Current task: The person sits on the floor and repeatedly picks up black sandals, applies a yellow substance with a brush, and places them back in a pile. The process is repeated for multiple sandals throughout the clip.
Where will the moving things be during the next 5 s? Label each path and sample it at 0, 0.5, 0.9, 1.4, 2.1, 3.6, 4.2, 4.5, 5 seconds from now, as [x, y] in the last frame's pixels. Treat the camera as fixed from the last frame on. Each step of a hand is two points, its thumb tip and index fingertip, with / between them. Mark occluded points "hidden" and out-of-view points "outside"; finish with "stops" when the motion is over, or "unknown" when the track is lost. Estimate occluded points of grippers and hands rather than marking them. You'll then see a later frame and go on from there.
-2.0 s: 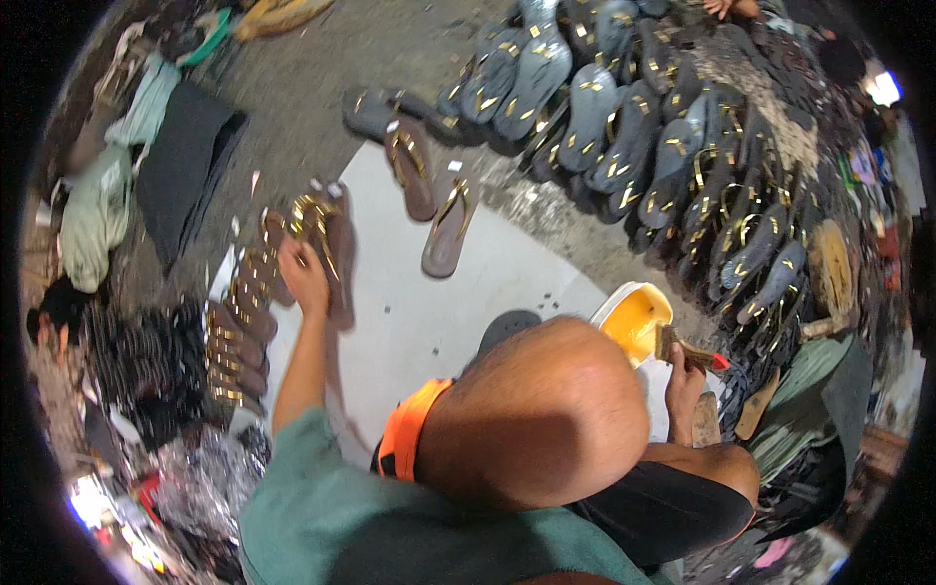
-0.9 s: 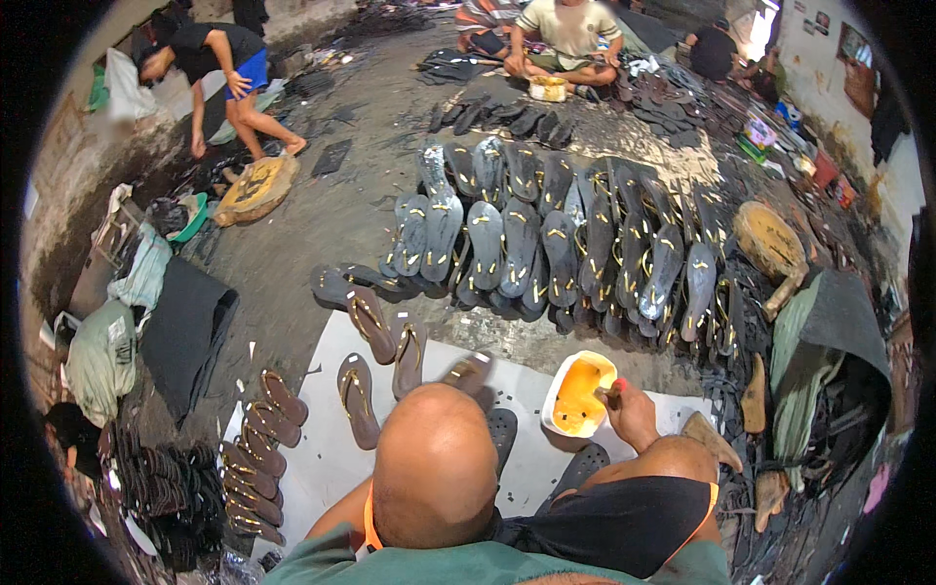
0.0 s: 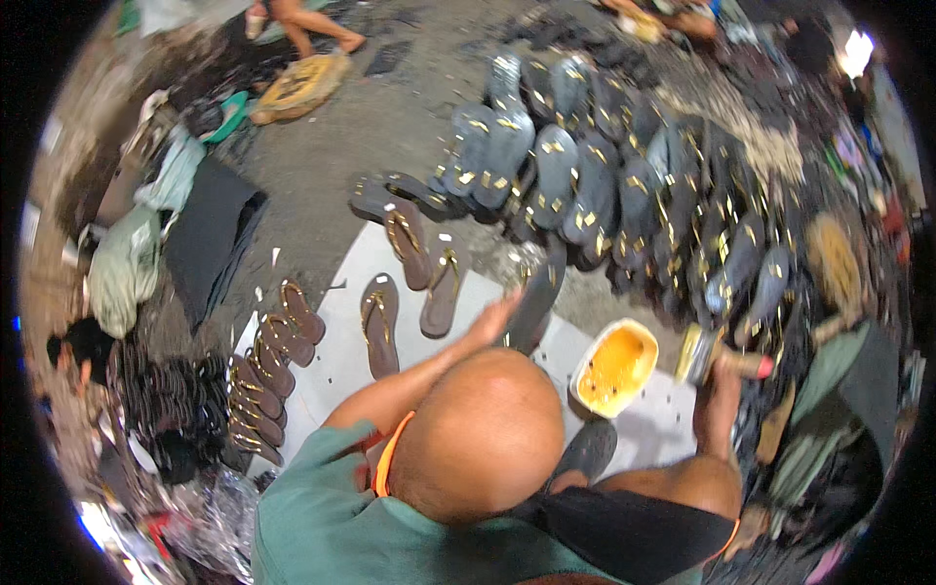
wooden brush with red tip: [720, 360] [760, 259] [789, 254] [733, 300] [722, 298] [682, 278] [711, 372] [701, 373] [643, 350]
dark sandal with gold straps: [535, 300] [686, 299] [694, 297] [714, 262] [699, 238] [663, 239] [625, 188] [615, 187] [615, 187]
left hand: [533, 287]/[542, 282] [645, 251]/[667, 262] [628, 245]/[659, 249] [623, 208]/[669, 214] [605, 164]/[662, 176] [598, 180]/[646, 195] [600, 169]/[613, 184] [590, 167]/[585, 164] [418, 288]/[387, 278]
right hand: [720, 359]/[709, 342] [734, 252]/[730, 239] [769, 235]/[768, 230] [703, 294]/[706, 285] [676, 293]/[683, 282] [654, 285]/[652, 273] [695, 362]/[693, 358] [684, 367]/[681, 365] [633, 352]/[650, 341]

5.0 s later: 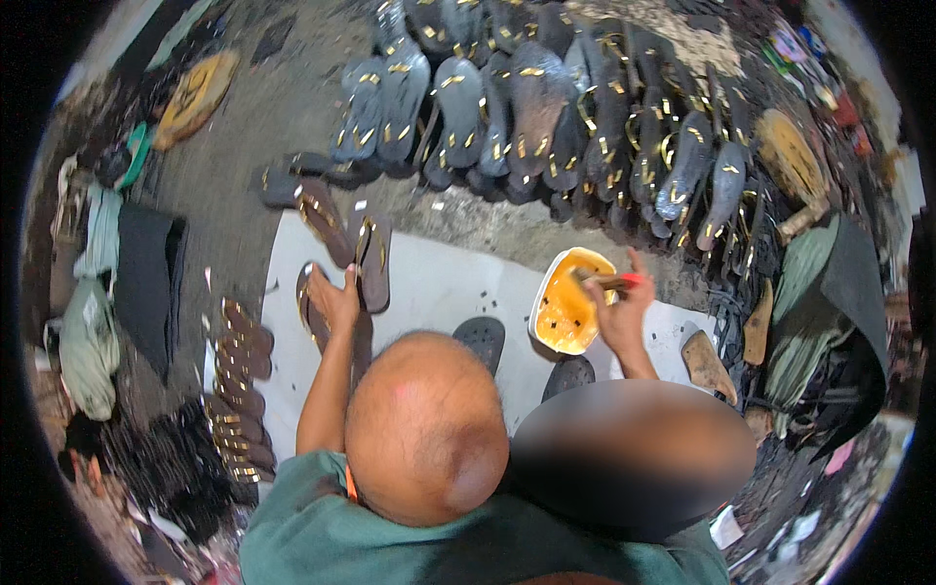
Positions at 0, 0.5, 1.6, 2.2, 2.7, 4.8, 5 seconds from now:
wooden brush with red tip: [604, 281] [643, 320] [628, 320] [742, 165] [765, 180] [545, 355] [692, 234]
dark sandal with gold straps: [314, 304] [316, 302] [469, 267] [643, 231] [639, 225] [593, 137] [612, 138]
left hand: [352, 260]/[319, 257] [345, 317]/[321, 311] [465, 286]/[463, 261] [565, 188]/[596, 194] [529, 183]/[579, 175] [545, 85]/[606, 100] [551, 71]/[620, 102]
right hand: [594, 285]/[611, 270] [629, 323]/[635, 316] [615, 329]/[624, 333] [710, 152]/[701, 137] [748, 156]/[728, 150] [544, 349]/[538, 322] [644, 208]/[659, 178]

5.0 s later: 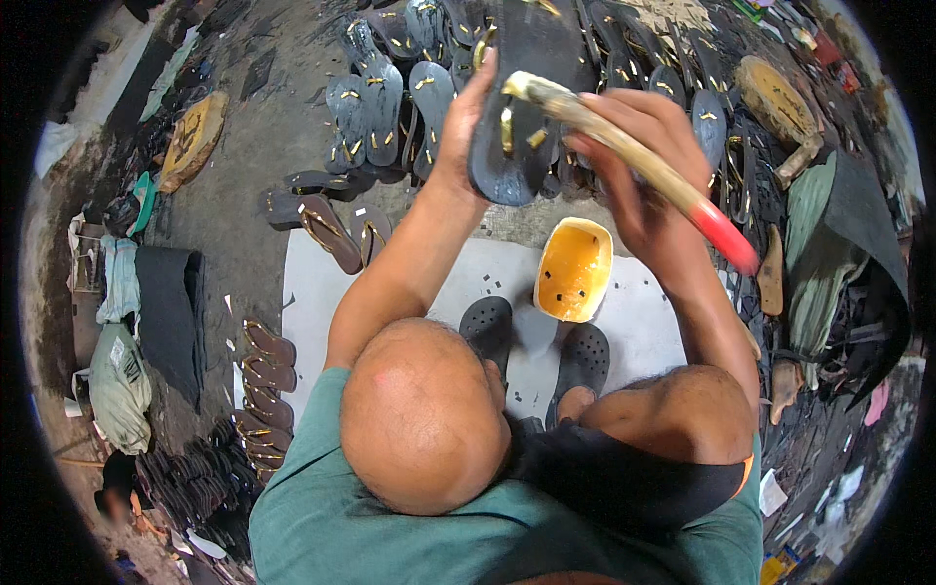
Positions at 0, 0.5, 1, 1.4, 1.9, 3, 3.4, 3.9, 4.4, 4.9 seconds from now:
wooden brush with red tip: [629, 158] [649, 57] [566, 222] [669, 219] [694, 258] [590, 254] [648, 268] [629, 286] [685, 182] [618, 155]
dark sandal with gold straps: [526, 91] [541, 152] [496, 113] [416, 261] [418, 207] [428, 95] stops
dark sandal with gold straps: [371, 234] [371, 234] [371, 234] [371, 234] [371, 234] [369, 261] [378, 242] [424, 257] [476, 193] [557, 185]
left hand: [476, 53]/[543, 62] [523, 105]/[552, 84] [452, 108]/[499, 93] [386, 250]/[435, 243] [417, 268]/[417, 256] [400, 290]/[352, 283] [415, 273]/[379, 256] [440, 287]/[433, 269] [438, 176]/[477, 166] [502, 157]/[545, 153]
right hand: [576, 145]/[579, 114] [595, 84]/[596, 63] [540, 218]/[531, 202] [645, 220]/[645, 215] [690, 249]/[680, 249] [588, 257]/[606, 227] [629, 270]/[634, 271] [615, 296]/[619, 292] [687, 176]/[662, 156] [581, 173]/[578, 156]

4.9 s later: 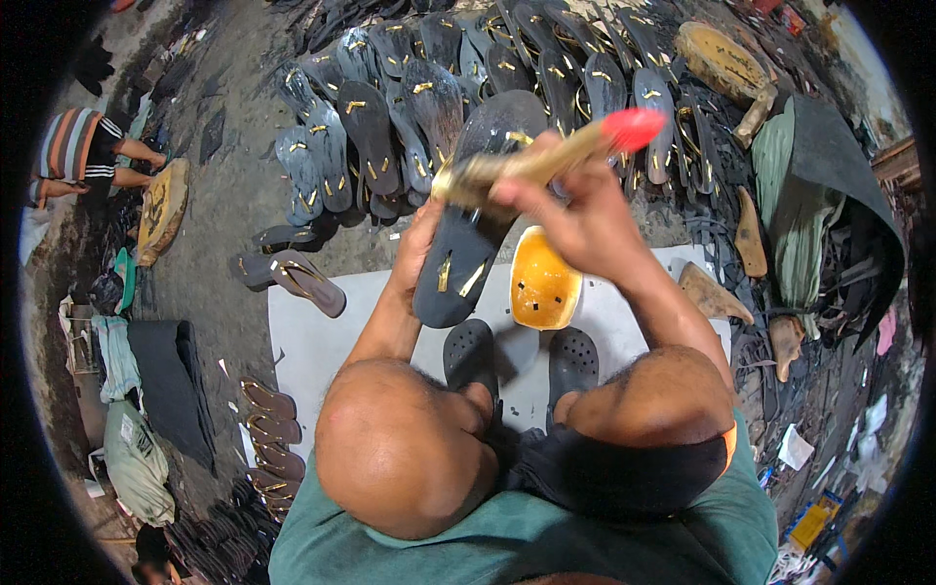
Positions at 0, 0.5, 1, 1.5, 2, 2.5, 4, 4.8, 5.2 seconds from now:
wooden brush with red tip: [544, 161] [614, 71] [592, 173] [548, 161] [540, 259] [503, 233] [502, 257] [654, 228] [553, 251]
dark sandal with gold straps: [477, 212] [486, 204] [467, 175] [436, 160] [399, 151] [450, 142] [418, 130] [452, 31] hidden
left hand: [436, 187]/[478, 172] [442, 202]/[484, 182] [405, 180]/[451, 152] [377, 166]/[434, 133] [355, 131]/[411, 107] [400, 110]/[463, 99] [375, 114]/[432, 95] [447, 21]/[452, 29] [325, 166]/[325, 157]
right hand: [508, 190]/[504, 172] [576, 74]/[582, 73] [537, 193]/[547, 177] [502, 188]/[494, 162] [494, 260]/[484, 245] [492, 227]/[475, 180] [479, 263]/[465, 256] [641, 223]/[632, 229] [545, 265]/[560, 240]

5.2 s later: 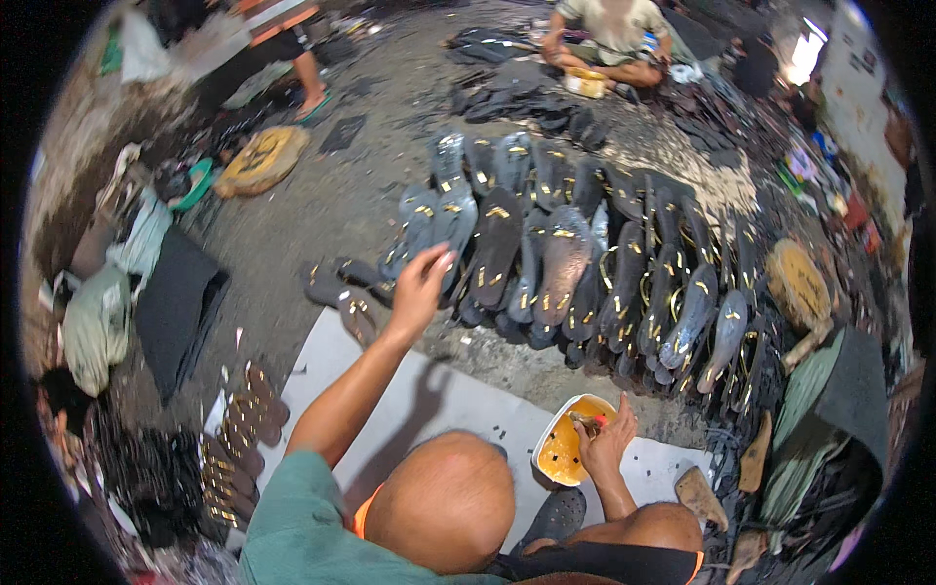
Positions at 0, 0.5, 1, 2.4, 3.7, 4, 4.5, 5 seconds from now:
wooden brush with red tip: [589, 420] hidden hidden [622, 467] [716, 339] [698, 358] [723, 366] [748, 367]
dark sandal with gold straps: hidden [238, 440] [244, 444] [404, 403] [584, 378] [589, 378] [593, 348] [601, 353]
dark sandal with gold straps: hidden [225, 463] [228, 463] [371, 402] [442, 417] stops
dark sandal with gold straps: hidden [229, 492] [229, 492] [342, 404] [412, 423] stops
left hand: [447, 259]/[448, 248] [254, 440]/[232, 451] [256, 443]/[230, 446] [344, 439]/[333, 428] [571, 357]/[599, 337] [573, 350]/[605, 342] [558, 326]/[604, 331] [558, 331]/[601, 327]
right hand: [578, 429]/[600, 413] [594, 416]/[614, 396] [592, 422]/[609, 402] [616, 472]/[623, 468] [688, 327]/[679, 319] [651, 361]/[660, 344] [695, 356]/[694, 343] [723, 339]/[730, 316]

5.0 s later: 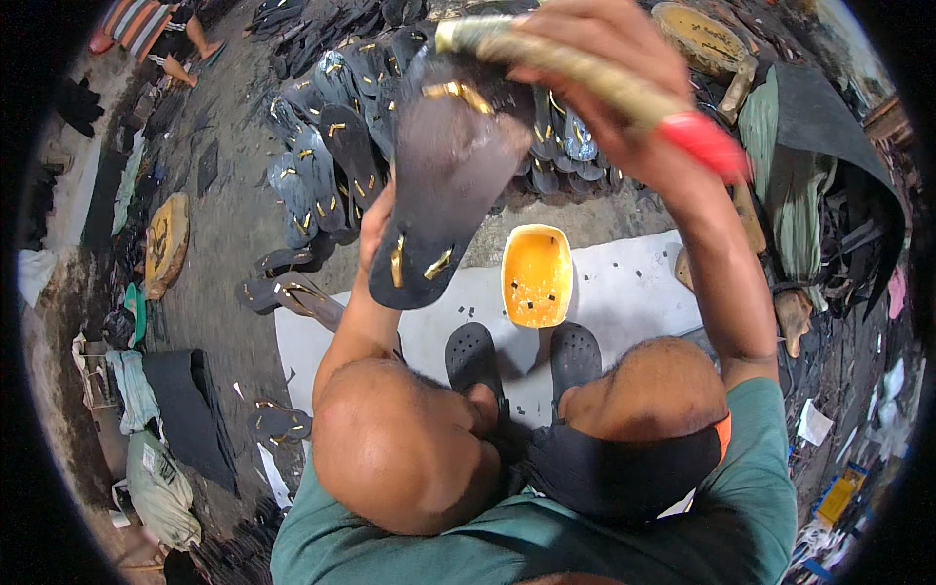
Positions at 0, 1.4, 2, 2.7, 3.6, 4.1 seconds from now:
wooden brush with red tip: [592, 80] [487, 319] [527, 18] [498, 167] [634, 217] [638, 223]
dark sandal with gold straps: [450, 173] [415, 138] [470, 192] [427, 153] [401, 327] [309, 174]
left hand: [390, 180]/[434, 150] [376, 119]/[425, 101] [433, 167]/[464, 136] [379, 131]/[422, 127] [373, 355]/[392, 348] [321, 219]/[314, 211]
right hand: [536, 71]/[510, 39] [473, 301]/[453, 276] [514, 33]/[520, 21] [460, 178]/[440, 146] [618, 213]/[613, 213] [625, 219]/[619, 228]

